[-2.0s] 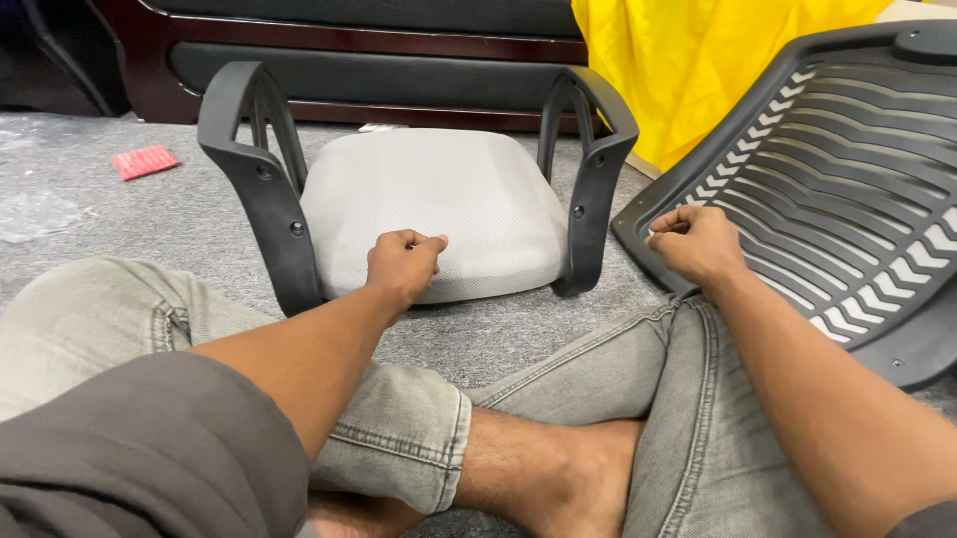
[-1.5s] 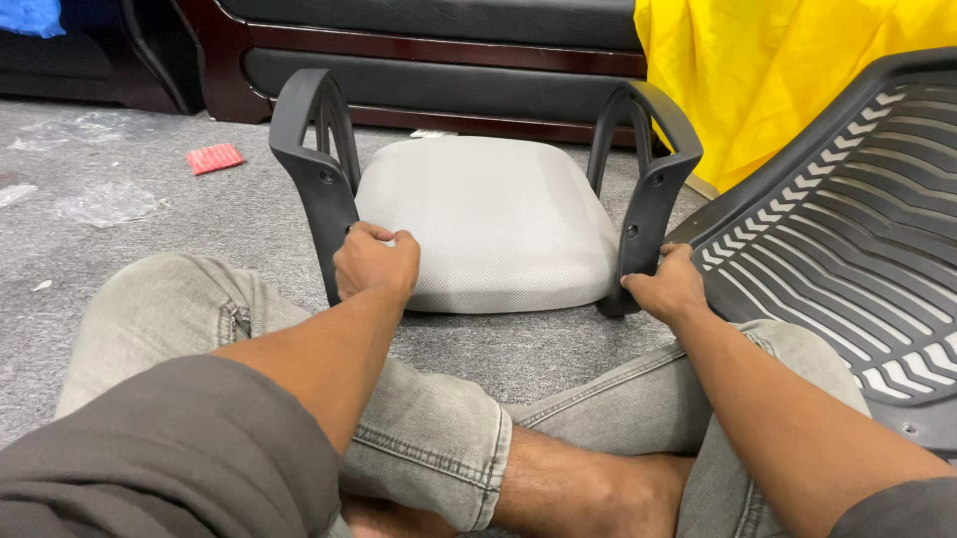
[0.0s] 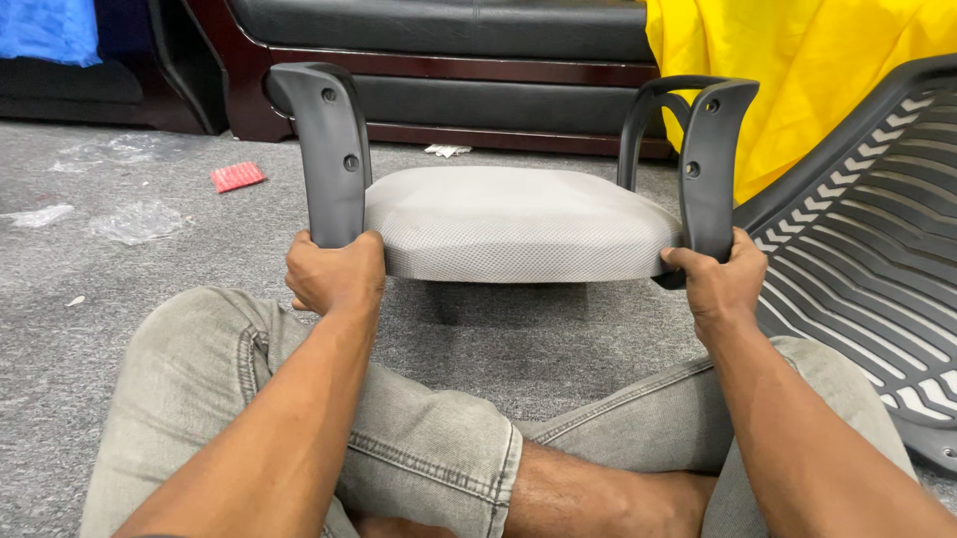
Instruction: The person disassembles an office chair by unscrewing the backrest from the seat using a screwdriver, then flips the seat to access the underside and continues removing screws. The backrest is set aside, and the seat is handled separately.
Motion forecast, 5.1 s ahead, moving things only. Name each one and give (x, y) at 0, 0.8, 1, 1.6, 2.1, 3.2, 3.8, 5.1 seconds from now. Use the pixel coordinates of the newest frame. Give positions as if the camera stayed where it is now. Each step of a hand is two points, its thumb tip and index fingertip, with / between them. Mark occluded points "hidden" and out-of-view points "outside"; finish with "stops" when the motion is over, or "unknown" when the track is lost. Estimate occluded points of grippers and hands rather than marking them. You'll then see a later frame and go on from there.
grey chair seat with black armrests: (516, 224) (548, 162) (553, 165) (534, 147) (501, 174) (514, 199) (511, 190) (495, 181)
small metal screw: hidden (577, 286) (600, 323) (590, 299) (584, 248) (611, 243) (606, 239) (618, 239)
left hand: (366, 245)/(335, 238) outside outside (304, 56)/(274, 61) (362, 252)/(325, 200) (428, 287)/(357, 221) (415, 273)/(362, 212) (643, 283)/(626, 273)
right hand: (666, 251)/(690, 235) outside/(941, 35) outside (832, 29)/(880, 13) (634, 287)/(666, 224) (563, 354)/(579, 327) (555, 358)/(566, 345) (786, 295)/(781, 287)

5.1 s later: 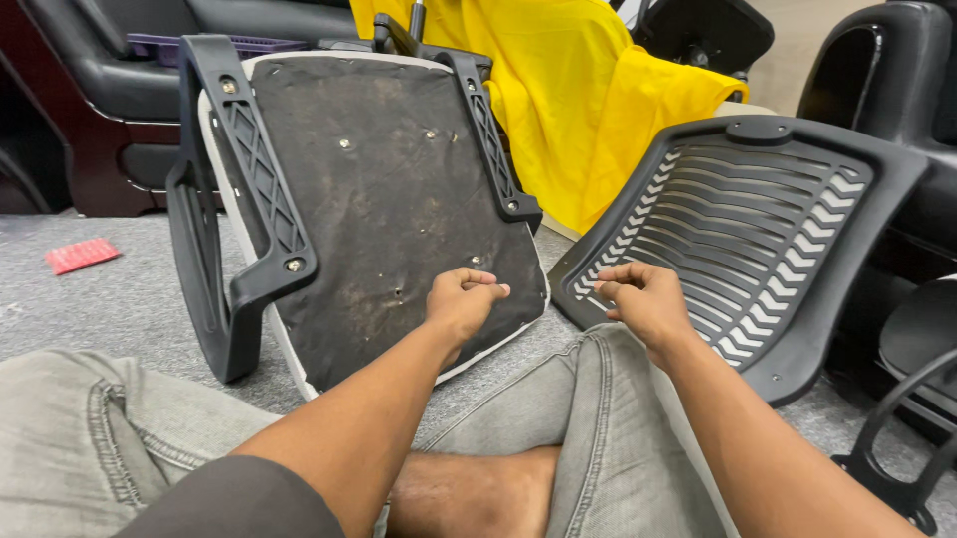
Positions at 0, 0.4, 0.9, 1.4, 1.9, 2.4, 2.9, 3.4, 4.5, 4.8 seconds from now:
black-handled screwdriver: hidden hidden (787, 463) (787, 463) (779, 468) (747, 467) (720, 374) (635, 326) (589, 303) (568, 295)
small metal screw: (476, 260) (476, 260) (476, 260) (476, 260) (476, 260) (476, 260) (476, 260) (476, 260) (473, 260) (461, 284)
left hand: (503, 290)/(491, 284) (573, 290)/(561, 284) (677, 288)/(665, 275) (693, 321)/(685, 304) (693, 323)/(684, 308) (661, 302)/(662, 287) (520, 294)/(513, 275) (388, 266)/(369, 235) (290, 247)/(257, 257) (258, 256)/(213, 261)
right hand: (601, 288)/(599, 283) (668, 310)/(664, 307) (732, 354)/(728, 346) (779, 444)/(782, 429) (776, 477)/(791, 464) (746, 466)/(758, 486) (720, 382)/(727, 390) (641, 337)/(640, 338) (598, 317)/(598, 319) (572, 306)/(574, 302)

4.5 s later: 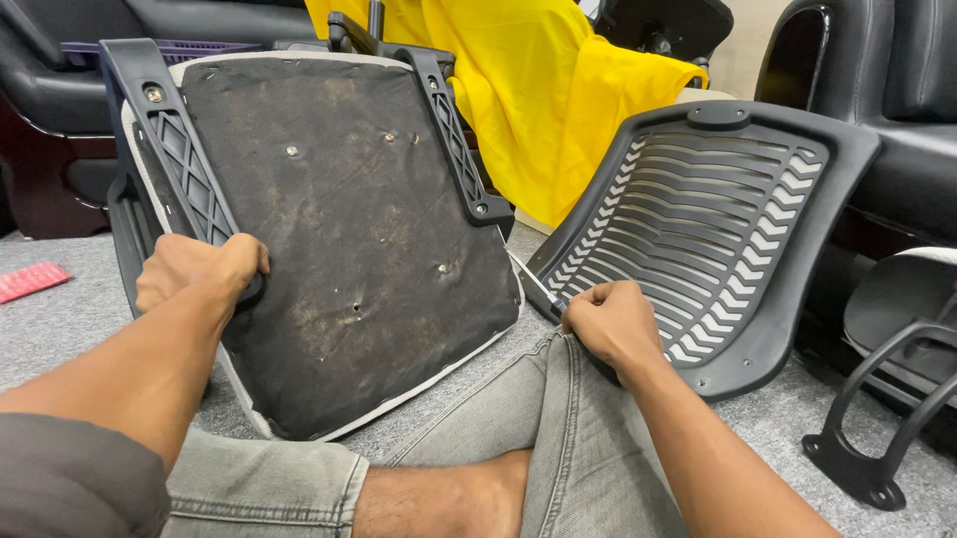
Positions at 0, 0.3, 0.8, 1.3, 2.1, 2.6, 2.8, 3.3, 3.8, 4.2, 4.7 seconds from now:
grey chair seat with black armrests: (341, 236) (334, 245) (334, 253) (333, 251) (310, 253) stops
black-handled screwdriver: (561, 308) (538, 302) (497, 284) (484, 289) (468, 303) (456, 293) (457, 296) (449, 314) (453, 315) (446, 320) (456, 313)
small metal screw: (443, 269) (433, 294) (430, 314) stops
left hand: (252, 265)/(218, 278) (220, 277)/(172, 285) (213, 286)/(151, 287) (251, 303)/(150, 256) (434, 324)/(430, 309) (432, 320)/(428, 310) (433, 323)/(429, 313) (432, 320)/(426, 313) (431, 319)/(425, 313) (429, 319)/(422, 313) (433, 316)/(425, 305)
right hand: (573, 320)/(573, 322) (546, 311)/(549, 307) (500, 290)/(503, 283) (502, 296)/(505, 284) (462, 290)/(489, 276) (441, 280)/(473, 261) (434, 290)/(461, 266) (437, 316)/(457, 288) (445, 320)/(458, 294) (454, 337)/(447, 312) (457, 314)/(482, 293)

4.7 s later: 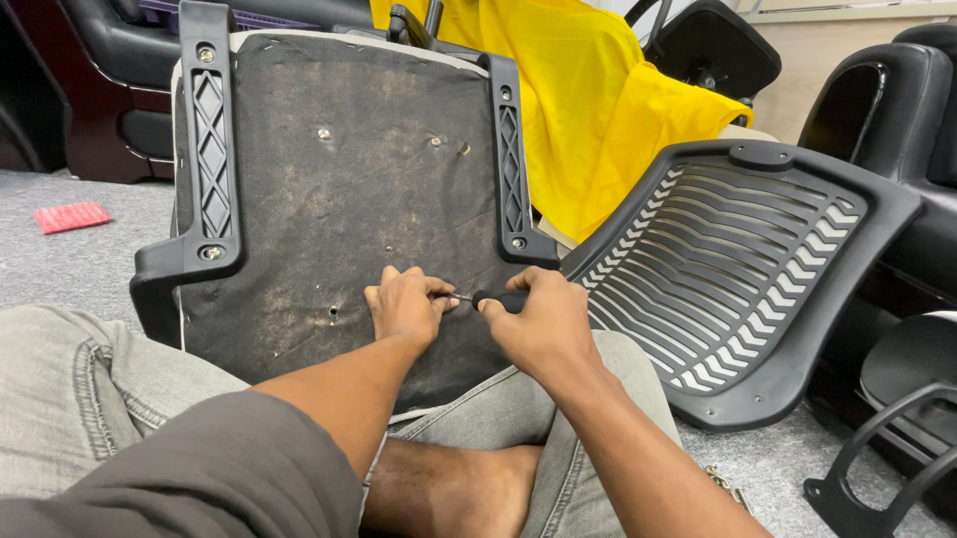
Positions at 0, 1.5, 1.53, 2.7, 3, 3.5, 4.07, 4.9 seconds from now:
right hand: (487, 302)/(513, 285) (486, 298)/(491, 274) (485, 300)/(490, 274) (478, 303)/(498, 256) (469, 303)/(494, 246) (475, 305)/(502, 245) (505, 303)/(521, 250) (490, 315)/(506, 267)

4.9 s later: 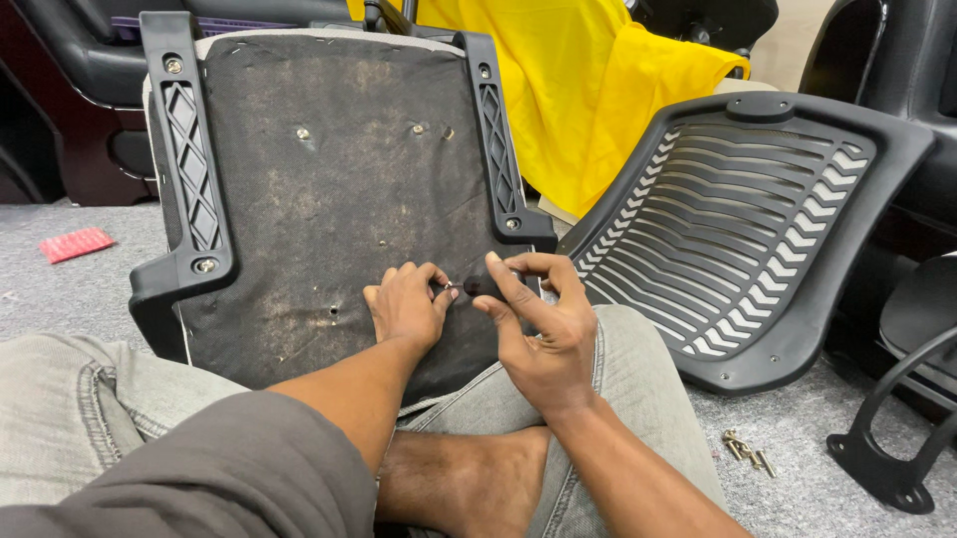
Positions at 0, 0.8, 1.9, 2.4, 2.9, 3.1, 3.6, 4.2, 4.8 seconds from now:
right hand: (481, 303)/(491, 254) (485, 304)/(481, 255) (504, 307)/(505, 237) (484, 287)/(486, 262) (501, 272)/(517, 303) (494, 282)/(515, 260) (487, 283)/(512, 277) (488, 287)/(474, 260) (473, 296)/(479, 275)

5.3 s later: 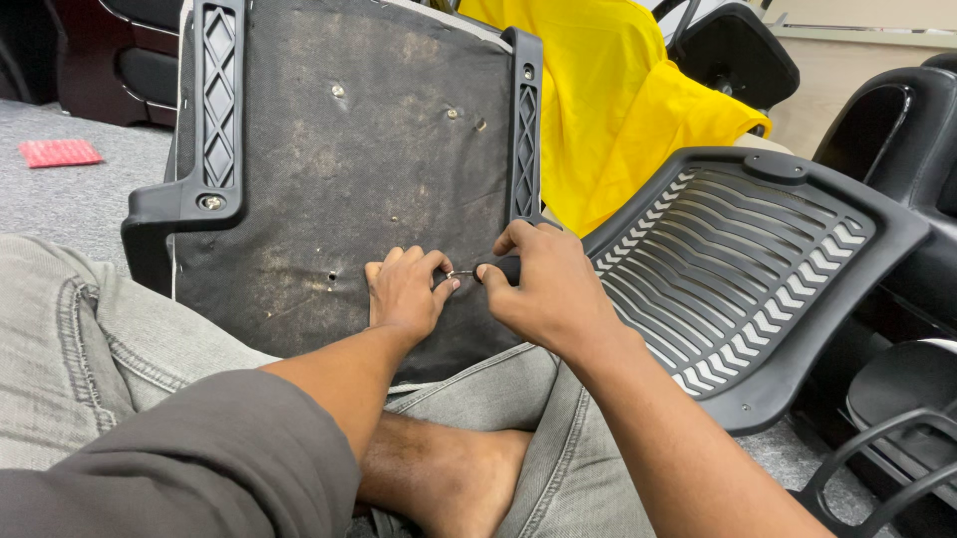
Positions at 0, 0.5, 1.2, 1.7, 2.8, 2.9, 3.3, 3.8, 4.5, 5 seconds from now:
right hand: (486, 275)/(503, 250) (482, 274)/(490, 243) (510, 292)/(498, 252) (493, 280)/(494, 249) (507, 296)/(492, 272) (501, 300)/(494, 264) (503, 290)/(480, 266) (521, 302)/(497, 276) (508, 282)/(521, 255) (494, 286)/(493, 266)

